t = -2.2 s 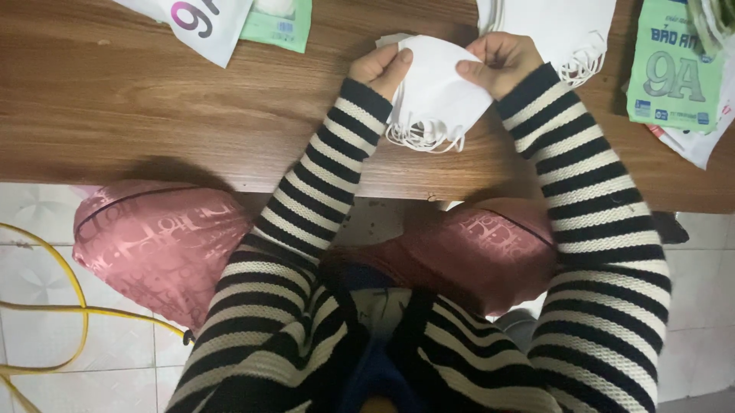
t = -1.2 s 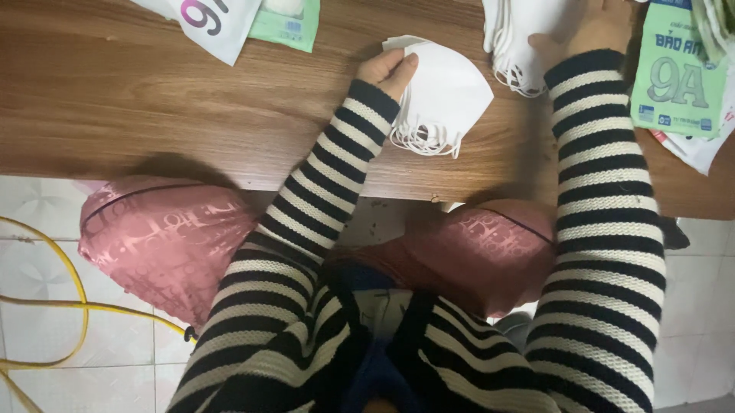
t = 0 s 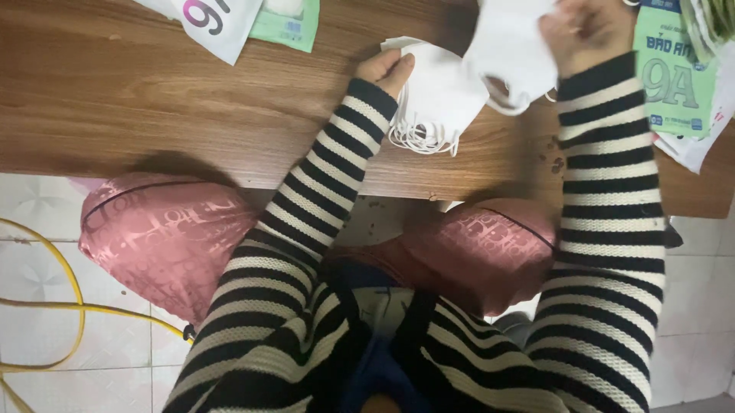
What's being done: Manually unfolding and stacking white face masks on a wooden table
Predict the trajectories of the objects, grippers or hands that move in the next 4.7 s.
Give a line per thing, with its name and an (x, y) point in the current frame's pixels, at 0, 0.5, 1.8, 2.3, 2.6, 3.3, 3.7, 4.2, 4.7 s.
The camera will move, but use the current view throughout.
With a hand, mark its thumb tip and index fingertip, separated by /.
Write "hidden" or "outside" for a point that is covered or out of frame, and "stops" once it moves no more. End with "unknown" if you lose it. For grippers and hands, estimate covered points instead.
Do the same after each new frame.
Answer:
white face mask: (513, 48) (450, 91) (444, 90) (446, 90) (439, 87) (441, 85) (440, 87) (439, 89) hidden
white face mask: hidden hidden hidden hidden hidden hidden (537, 20) (533, 15) (453, 73)
left hand: (408, 58)/(413, 66) (412, 63)/(419, 60) (409, 65)/(413, 61) (411, 64)/(416, 70) (403, 64)/(407, 63) (405, 61)/(409, 57) (404, 63)/(407, 56) (404, 64)/(404, 57) (402, 58)/(405, 47)
right hand: (547, 15)/(559, 7) (472, 65)/(478, 58) (548, 157)/(545, 146) (554, 140)/(558, 135) (490, 313)/(500, 318) (536, 8)/outside (527, 38)/outside outside (478, 34)/(481, 31)

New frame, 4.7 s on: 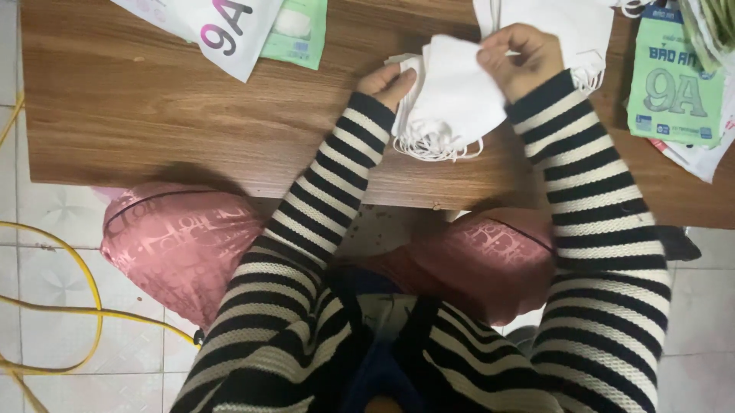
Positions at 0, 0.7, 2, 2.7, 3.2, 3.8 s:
white face mask: (459, 89) (444, 103) hidden hidden hidden hidden
white face mask: hidden hidden hidden hidden (540, 34) (500, 59)
left hand: (410, 76)/(413, 66) (417, 80)/(424, 72) (424, 87)/(431, 81) (425, 89)/(429, 87) (423, 87)/(427, 84) (418, 85)/(423, 77)
right hand: (484, 51)/(486, 49) (444, 82)/(450, 58) (457, 79)/(461, 74) (520, 32)/(525, 28) (524, 60)/(570, 1) (530, 35)/(534, 25)

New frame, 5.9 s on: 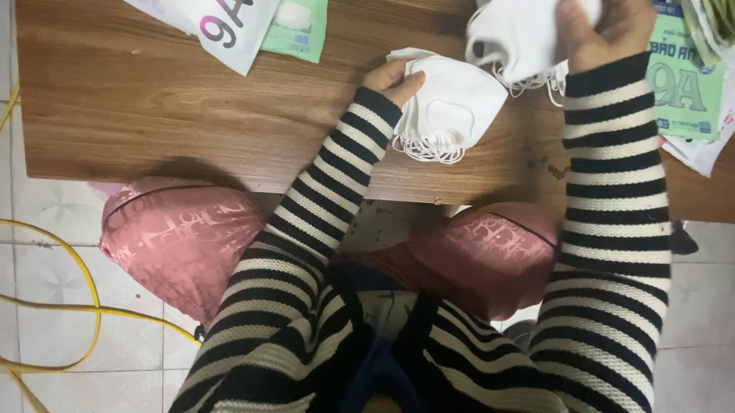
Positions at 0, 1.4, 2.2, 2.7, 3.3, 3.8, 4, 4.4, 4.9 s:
white face mask: hidden (536, 29) (484, 66) (447, 99) (453, 104) (453, 105) (453, 105) (453, 103) hidden
white face mask: hidden hidden hidden hidden hidden hidden (523, 31) (518, 38) (447, 94)
left hand: (418, 78)/(421, 65) (418, 82)/(420, 65) (414, 80)/(416, 66) (414, 70)/(414, 67) (417, 95)/(417, 38) (419, 94)/(428, 86) (420, 95)/(427, 88) (421, 80)/(427, 79) (416, 77)/(414, 89)

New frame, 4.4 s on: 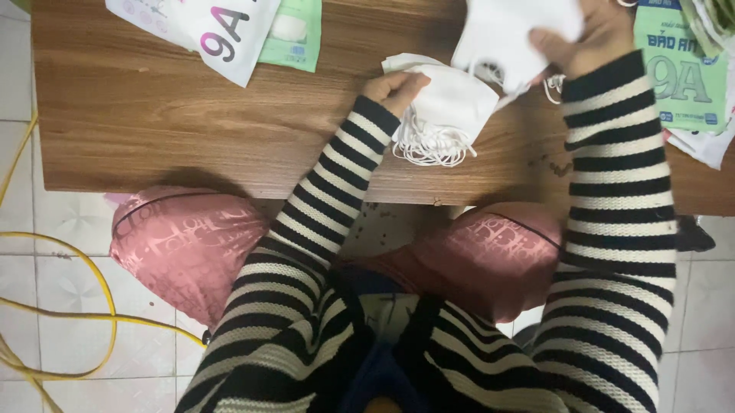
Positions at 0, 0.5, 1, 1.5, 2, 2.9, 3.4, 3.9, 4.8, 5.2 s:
white face mask: (514, 34) (446, 94) (449, 98) (446, 99) hidden hidden hidden hidden hidden hidden
white face mask: hidden hidden hidden (522, 28) (461, 84) (452, 93) (450, 92) (450, 94) hidden hidden
white face mask: hidden hidden hidden hidden hidden hidden (520, 25) (524, 27) (459, 89) (453, 95)
left hand: (418, 82)/(426, 81) (413, 79)/(413, 91) (413, 80)/(417, 82) (413, 76)/(403, 102) (408, 72)/(417, 78) (413, 75)/(410, 94) (412, 76)/(412, 92) (412, 80)/(411, 97) (409, 69)/(415, 62) (408, 72)/(416, 64)
right hand: (538, 29)/(544, 13) (501, 42)/(508, 40) (528, 34)/(568, 4) (557, 1)/outside (494, 66)/(499, 62) (520, 43)/(548, 9) (543, 19)/outside (566, 4)/outside (489, 59)/(493, 47) (478, 73)/(484, 59)

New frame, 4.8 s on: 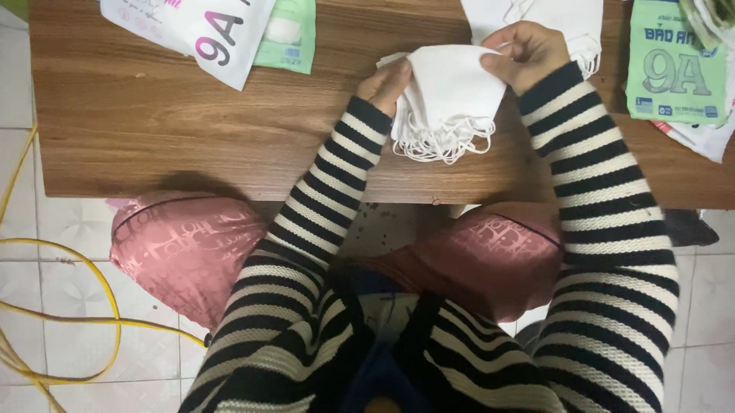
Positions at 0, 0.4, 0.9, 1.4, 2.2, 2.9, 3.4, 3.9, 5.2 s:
white face mask: hidden hidden hidden hidden (480, 23) (478, 34) (482, 31) (528, 18) (447, 93)
left hand: (405, 68)/(412, 60) (406, 71)/(414, 62) (409, 75)/(414, 64) (408, 72)/(412, 65) (416, 79)/(422, 78) (418, 79)/(422, 74) (416, 79)/(421, 80) (417, 79)/(422, 85) (414, 69)/(423, 77)
right hand: (488, 56)/(492, 43) (477, 70)/(482, 56) (479, 63)/(485, 59) (485, 62)/(494, 57) (499, 64)/(479, 50) (487, 54)/(507, 6) (495, 52)/(505, 24) (531, 8)/outside (447, 100)/(461, 78)

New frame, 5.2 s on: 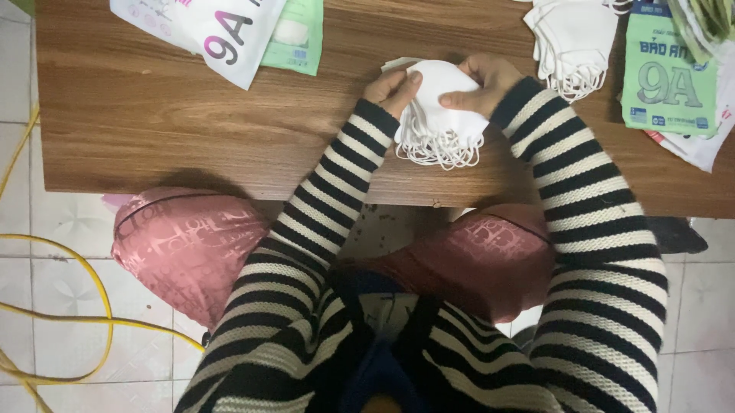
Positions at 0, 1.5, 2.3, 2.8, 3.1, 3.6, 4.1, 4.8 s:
stack of white face masks: (441, 114) (466, 77) (477, 57) (489, 36) stops
thin stack of white face masks: hidden (385, 57) (406, 83) (415, 98) (415, 95) (415, 94) (414, 94) (398, 93)
white face mask: hidden hidden (477, 41) (425, 91) (423, 87) (423, 85) (420, 86) (393, 79)
white face mask: hidden hidden hidden hidden hidden (527, 18) (527, 19) (444, 75)
left hand: (414, 74)/(423, 82) (336, 40)/(342, 26) (379, 60)/(386, 50) (391, 64)/(400, 54) (389, 65)/(398, 56) (388, 63)/(396, 55) stops
right hand: (446, 105)/(459, 84) (486, 92)/(501, 20) (505, 22)/(503, 20) (440, 78)/(447, 77) (499, 24)/(494, 20) (521, 42)/outside (526, 38)/outside (467, 46)/(471, 45)

